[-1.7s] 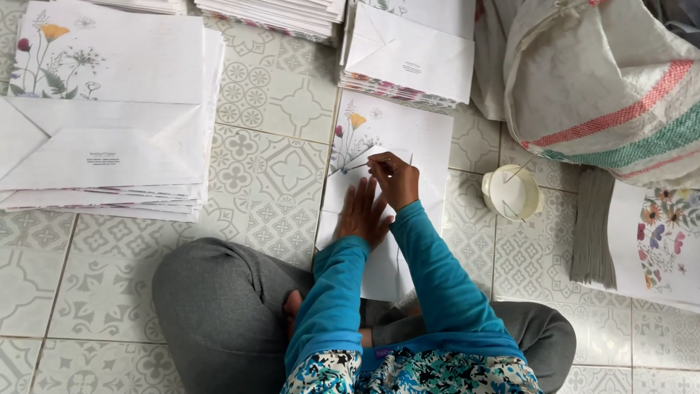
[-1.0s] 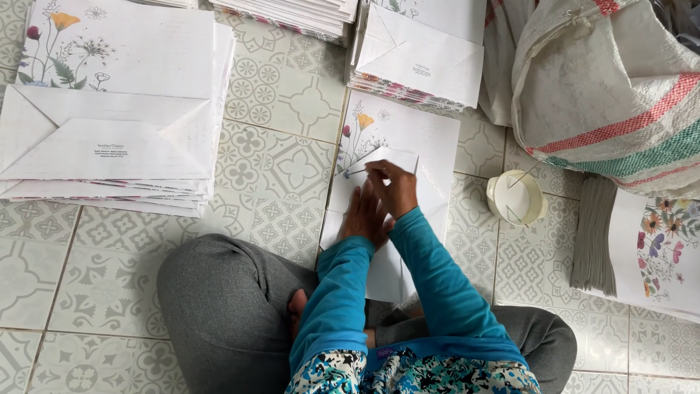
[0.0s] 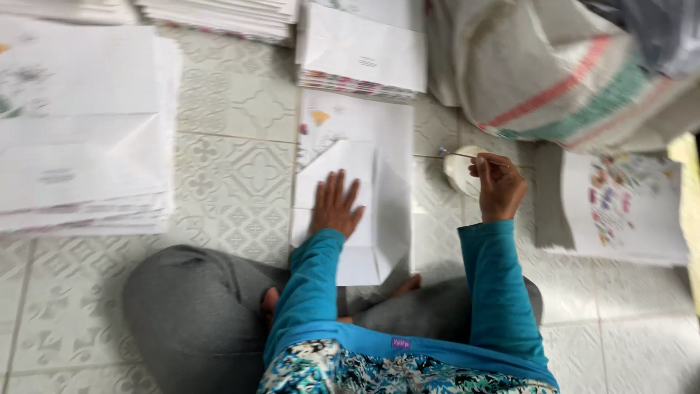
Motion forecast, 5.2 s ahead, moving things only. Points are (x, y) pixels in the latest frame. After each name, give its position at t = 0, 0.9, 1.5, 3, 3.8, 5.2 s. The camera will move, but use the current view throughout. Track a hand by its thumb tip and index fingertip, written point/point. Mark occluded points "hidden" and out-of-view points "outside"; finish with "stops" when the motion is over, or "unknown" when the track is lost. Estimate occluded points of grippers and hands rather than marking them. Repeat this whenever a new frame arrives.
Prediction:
thin glue brush with blue tip: (468, 156) (500, 196) (484, 215) (431, 258) (417, 268) (375, 272)
left hand: (363, 208)/(357, 181) (330, 251)/(336, 214) (334, 245)/(339, 207) (335, 248)/(341, 209) (334, 249)/(340, 210) (332, 264)/(342, 210)
right hand: (482, 159)/(479, 157) (504, 193)/(500, 193) (479, 220)/(476, 219) (430, 257)/(426, 252) (419, 270)/(413, 265) (379, 271)/(377, 269)

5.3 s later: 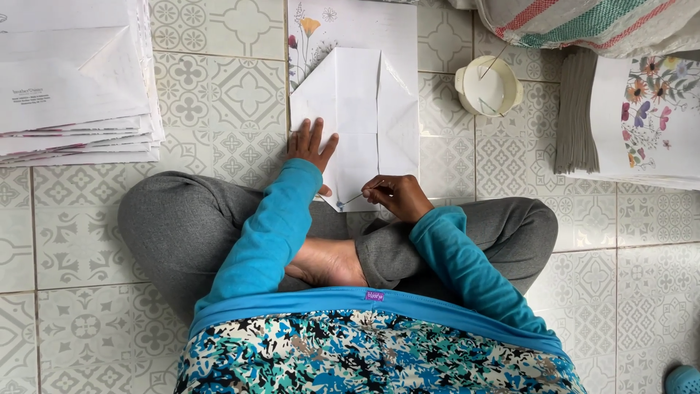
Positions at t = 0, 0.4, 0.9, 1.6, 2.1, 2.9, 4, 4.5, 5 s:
thin glue brush with blue tip: (363, 195) (380, 193) (365, 191) (365, 192) (392, 186) (359, 175) (332, 169) (355, 187) (342, 176)
left hand: (328, 193)/(335, 134) (328, 194)/(335, 135) (327, 193)/(335, 135) (328, 193)/(336, 135) (328, 193)/(336, 135) (314, 169)/(332, 130) (309, 161)/(331, 134) stops
right hand: (366, 192)/(366, 190) (385, 188)/(388, 191) (372, 184)/(374, 188) (370, 182)/(374, 190) (394, 178)/(397, 185) (370, 167)/(372, 167) (344, 164)/(345, 160) (365, 182)/(364, 178) (355, 174)/(354, 170)

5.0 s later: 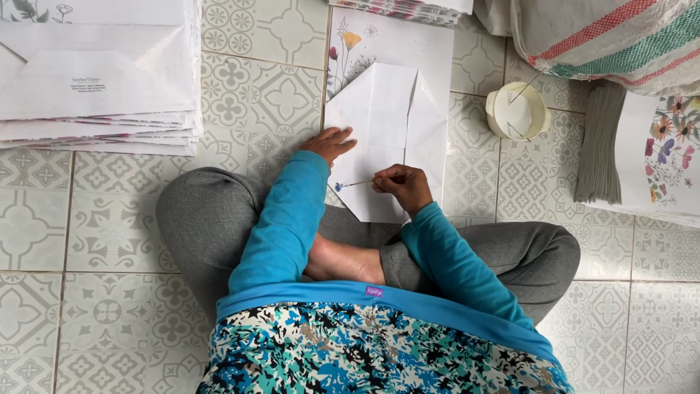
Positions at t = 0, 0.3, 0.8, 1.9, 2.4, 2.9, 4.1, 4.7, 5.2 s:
thin glue brush with blue tip: (365, 182) (373, 197) (370, 212) (380, 208) (378, 207) (379, 211) (531, 133) (531, 145) (531, 145)
left hand: (330, 161)/(355, 140) (330, 162)/(355, 142) (329, 163)/(355, 142) (329, 161)/(354, 141) (329, 162)/(354, 142) (329, 161)/(354, 141) (342, 121)/(334, 79) (341, 130)/(361, 117) (362, 139)/(361, 120)
right hand: (378, 181)/(378, 177) (390, 201)/(387, 196) (385, 219)/(381, 214) (397, 212)/(392, 208) (392, 207)/(390, 208) (394, 210)/(391, 211) (538, 125)/(548, 113) (451, 135)/(430, 119) (408, 150)/(413, 123)

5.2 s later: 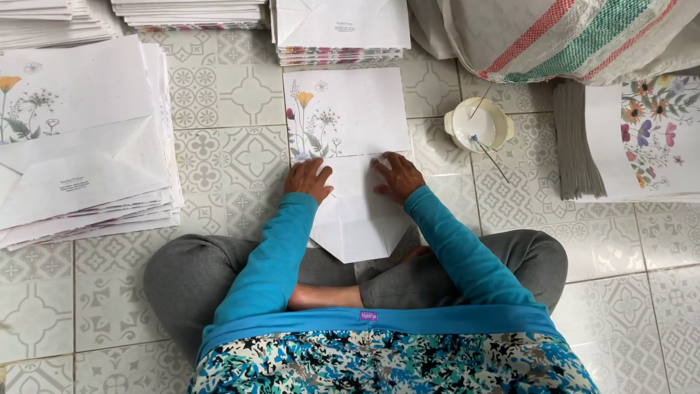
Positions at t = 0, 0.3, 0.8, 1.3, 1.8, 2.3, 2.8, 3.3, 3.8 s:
white paper bag with flower print: (350, 151) (349, 150) (346, 152) (349, 146) (344, 145) (339, 142) (339, 146) (338, 151) (345, 157)
left hand: (332, 186)/(328, 169) (332, 186)/(330, 162) (333, 194)/(327, 167) (323, 212)/(335, 178) (307, 235)/(308, 215) (304, 237)/(304, 222) (308, 241)/(305, 223) (314, 241)/(312, 229) (299, 192)/(285, 183)
right hand: (375, 189)/(374, 163) (382, 183)/(379, 162) (407, 255)/(390, 223) (337, 208)/(335, 182) (328, 210)/(329, 179) (352, 178)/(350, 152) (311, 204)/(300, 179) (372, 152)/(386, 130) (383, 191)/(408, 171)

